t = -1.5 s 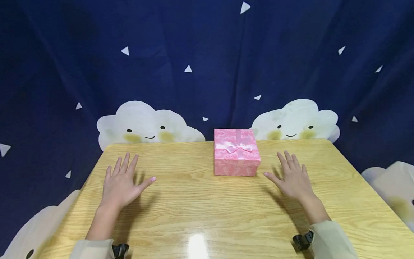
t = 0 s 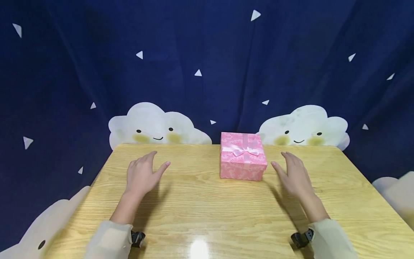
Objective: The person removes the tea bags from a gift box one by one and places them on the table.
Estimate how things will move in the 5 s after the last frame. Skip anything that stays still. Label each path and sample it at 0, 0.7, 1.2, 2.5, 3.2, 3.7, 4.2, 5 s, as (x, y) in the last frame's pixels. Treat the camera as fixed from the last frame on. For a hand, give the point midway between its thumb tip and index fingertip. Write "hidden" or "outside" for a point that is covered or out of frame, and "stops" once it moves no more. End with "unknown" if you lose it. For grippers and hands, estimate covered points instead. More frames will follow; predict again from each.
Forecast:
pink gift box lid with ribbon bow: (243, 150) (243, 150) (243, 150) (243, 150) (243, 150) (242, 151) (240, 154) (234, 160)
pink gift box base with black interior: (241, 173) (241, 173) (241, 173) (241, 173) (241, 174) (240, 177) (238, 179) (233, 186)
left hand: (164, 157) (189, 151) (203, 150) (220, 150) (225, 150) (223, 152) (221, 155) (215, 160)
right hand: (280, 157) (273, 151) (270, 149) (265, 151) (263, 152) (262, 154) (259, 158) (254, 163)

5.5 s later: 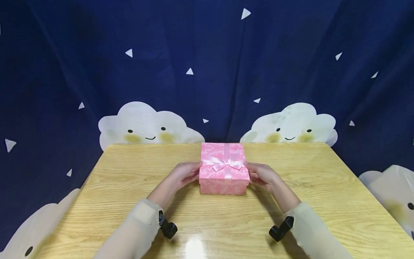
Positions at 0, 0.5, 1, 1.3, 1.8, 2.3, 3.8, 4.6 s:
pink gift box lid with ribbon bow: (224, 162) (219, 167) (215, 170) (213, 172) (211, 175) (208, 179) (206, 181) (205, 179)
pink gift box base with black interior: (223, 189) (218, 194) (214, 199) (213, 201) (211, 204) (209, 208) (206, 210) (206, 210)
left hand: (204, 164) (199, 169) (194, 173) (192, 176) (189, 180) (186, 183) (183, 185) (182, 184)
right hand: (245, 164) (241, 169) (237, 172) (236, 174) (233, 175) (231, 179) stops

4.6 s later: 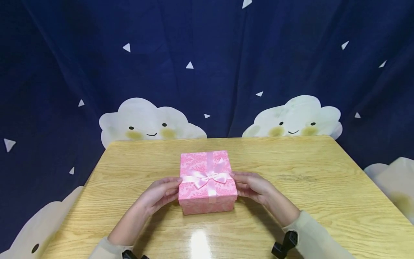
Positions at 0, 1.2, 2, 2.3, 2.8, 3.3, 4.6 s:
pink gift box lid with ribbon bow: (207, 176) (206, 174) (207, 172) (207, 171) (207, 169) (207, 168) (212, 155)
left hand: (184, 181) (183, 179) (184, 177) (184, 176) (183, 173) (183, 172) (187, 158)
right hand: (231, 175) (230, 173) (231, 173) (231, 172) (232, 170) (232, 169) (238, 157)

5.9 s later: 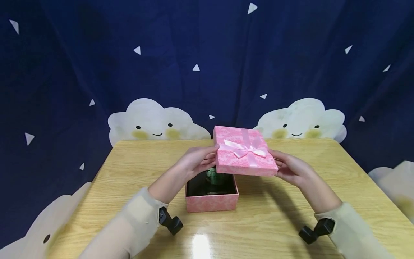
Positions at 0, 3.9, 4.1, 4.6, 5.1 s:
pink gift box lid with ribbon bow: (243, 150) (278, 178) stops
left hand: (220, 148) (264, 179) (263, 179) (269, 172) (257, 165)
right hand: (268, 152) (302, 177) (302, 175) (297, 168) (279, 167)

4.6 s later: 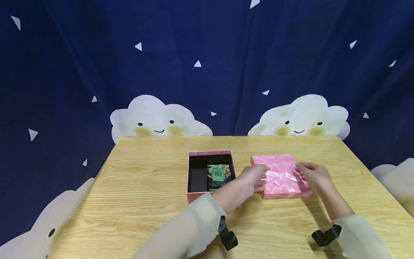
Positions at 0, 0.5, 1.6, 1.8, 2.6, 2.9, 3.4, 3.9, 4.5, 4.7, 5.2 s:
left hand: (270, 169) (258, 162) (216, 160) (213, 162) (213, 165) (213, 164) (212, 162) (218, 159) (226, 160) (227, 162) (225, 166)
right hand: (299, 165) (280, 165) (251, 163) (247, 163) (235, 165) (234, 167) stops

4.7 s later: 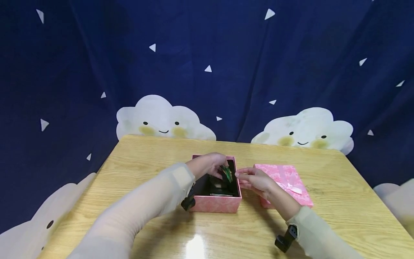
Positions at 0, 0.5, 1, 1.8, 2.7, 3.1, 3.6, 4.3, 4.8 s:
black tea bag with green label: (226, 176) (226, 177) (223, 176) (218, 173) (207, 160) (200, 154) (193, 144) (185, 137) (182, 138)
left hand: (230, 167) (227, 171) (223, 171) (215, 166) (201, 156) (196, 149) (190, 142) (179, 134) (178, 135)

